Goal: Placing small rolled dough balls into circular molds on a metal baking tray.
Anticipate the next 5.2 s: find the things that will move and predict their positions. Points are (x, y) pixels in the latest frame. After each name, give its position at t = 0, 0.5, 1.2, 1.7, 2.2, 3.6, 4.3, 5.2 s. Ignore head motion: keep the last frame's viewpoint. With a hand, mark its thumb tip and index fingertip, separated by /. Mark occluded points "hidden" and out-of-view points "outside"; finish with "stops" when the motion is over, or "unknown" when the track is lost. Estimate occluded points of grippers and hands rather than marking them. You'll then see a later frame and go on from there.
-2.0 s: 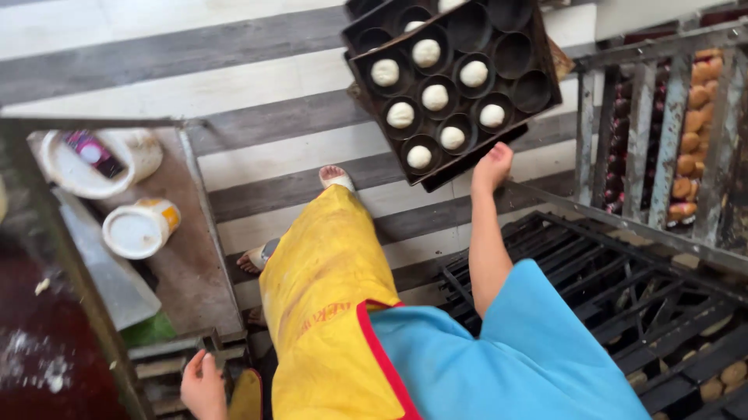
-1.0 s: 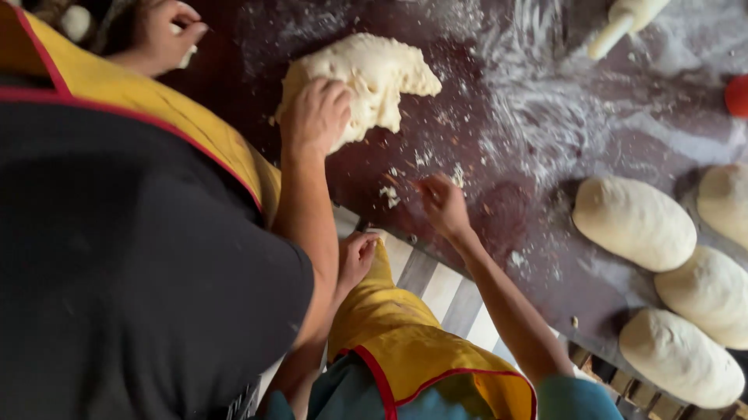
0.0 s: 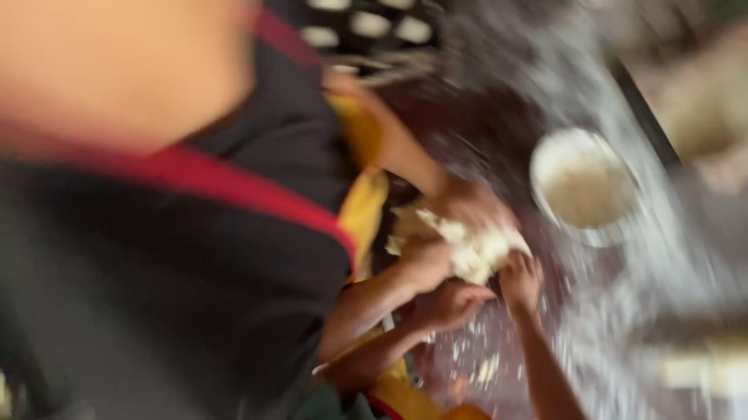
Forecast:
small dough ball: hidden hidden (517, 417) outside outside outside outside outside
left hand: (481, 298)/(490, 297) (496, 273)/(505, 247) (498, 308)/(512, 295) (511, 329)/(523, 308) (453, 336)/(467, 326) (451, 336)/(462, 330) (424, 316)/(428, 311) (427, 323)/(434, 321)
right hand: (509, 265)/(509, 254) (497, 256)/(500, 245) (514, 413)/(513, 403) outside outside/(490, 418) (500, 414)/(508, 411) (465, 413)/(480, 409) (474, 410)/(489, 407)

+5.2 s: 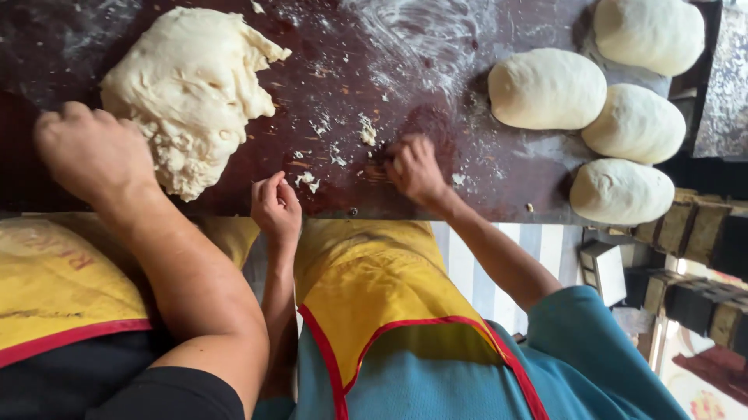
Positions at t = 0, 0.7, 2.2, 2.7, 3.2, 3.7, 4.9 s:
small dough ball: (403, 155) (404, 178) hidden outside hidden hidden hidden
left hand: (281, 180)/(282, 172) (280, 178)/(282, 170) (404, 259)/(404, 245) (348, 261)/(344, 248) (390, 253)/(385, 241) (285, 203)/(281, 193) (260, 77)/(243, 64)
right hand: (390, 162)/(392, 146) (391, 182)/(393, 171) outside (509, 390)/(510, 387) (483, 256)/(478, 259) (302, 149)/(291, 147) (240, 3)/outside

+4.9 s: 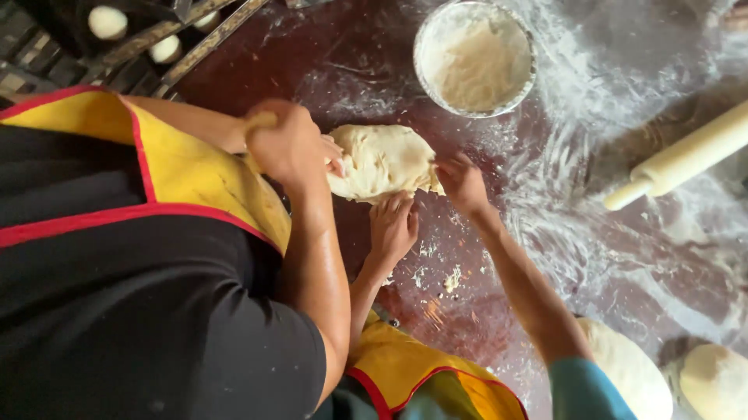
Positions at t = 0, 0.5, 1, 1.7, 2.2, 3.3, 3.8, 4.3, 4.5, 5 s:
small dough ball: hidden hidden hidden (482, 361) (464, 357) (482, 343) (461, 350) (448, 335) (461, 337) (458, 342)
tiny dough scrap: hidden hidden hidden hidden hidden (417, 335) (394, 289) (395, 303) (404, 302) (444, 328)
left hand: (413, 215)/(410, 201) (412, 199)/(406, 163) (434, 198)/(429, 181) (406, 277)/(411, 257) (403, 275)/(407, 256) (415, 327)/(421, 321) (396, 297)/(401, 291) (391, 305)/(402, 301) (400, 302)/(411, 297) (450, 336)/(454, 330)
right hand: (439, 173)/(434, 162) (419, 167)/(423, 164) unknown

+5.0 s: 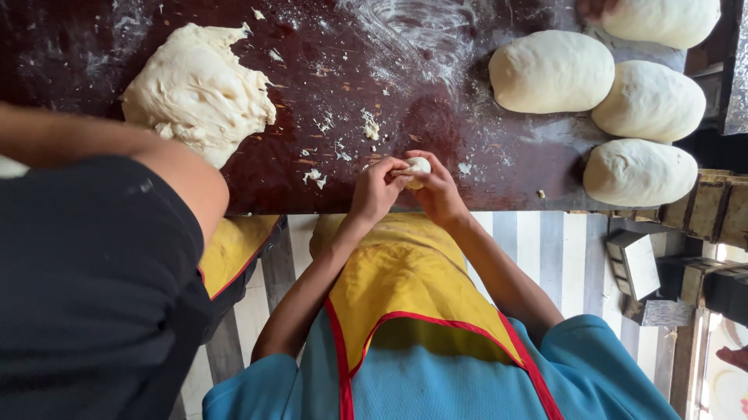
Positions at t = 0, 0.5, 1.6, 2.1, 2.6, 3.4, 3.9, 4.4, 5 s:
small dough ball: (416, 171) (418, 166) (421, 147) (415, 161) (443, 165) outside outside outside hidden
tiny dough scrap: (397, 173) (324, 169) (313, 169) (314, 171) (318, 167) hidden hidden (376, 259) (395, 261)
left hand: (407, 174)/(406, 166) (331, 169)/(330, 169) (320, 166)/(316, 165) (320, 168)/(316, 167) (326, 166)/(325, 164) unknown
right hand: (416, 170)/(411, 154) (410, 173)/(413, 149) (404, 156)/(404, 143) (410, 171)/(413, 143) (442, 172)/(445, 156) outside outside outside (448, 280)/(443, 256)

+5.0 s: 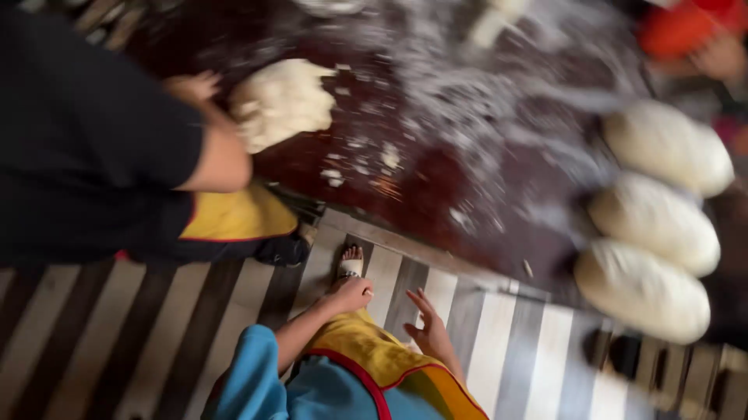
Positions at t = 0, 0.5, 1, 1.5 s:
left hand: (370, 292)/(367, 293) (269, 149)/(272, 144) (161, 93)/(186, 77) (268, 114)/(269, 101)
right hand: (407, 322)/(409, 293) (300, 149)/(293, 142) (289, 136)/(285, 131) (366, 184)/(364, 173)

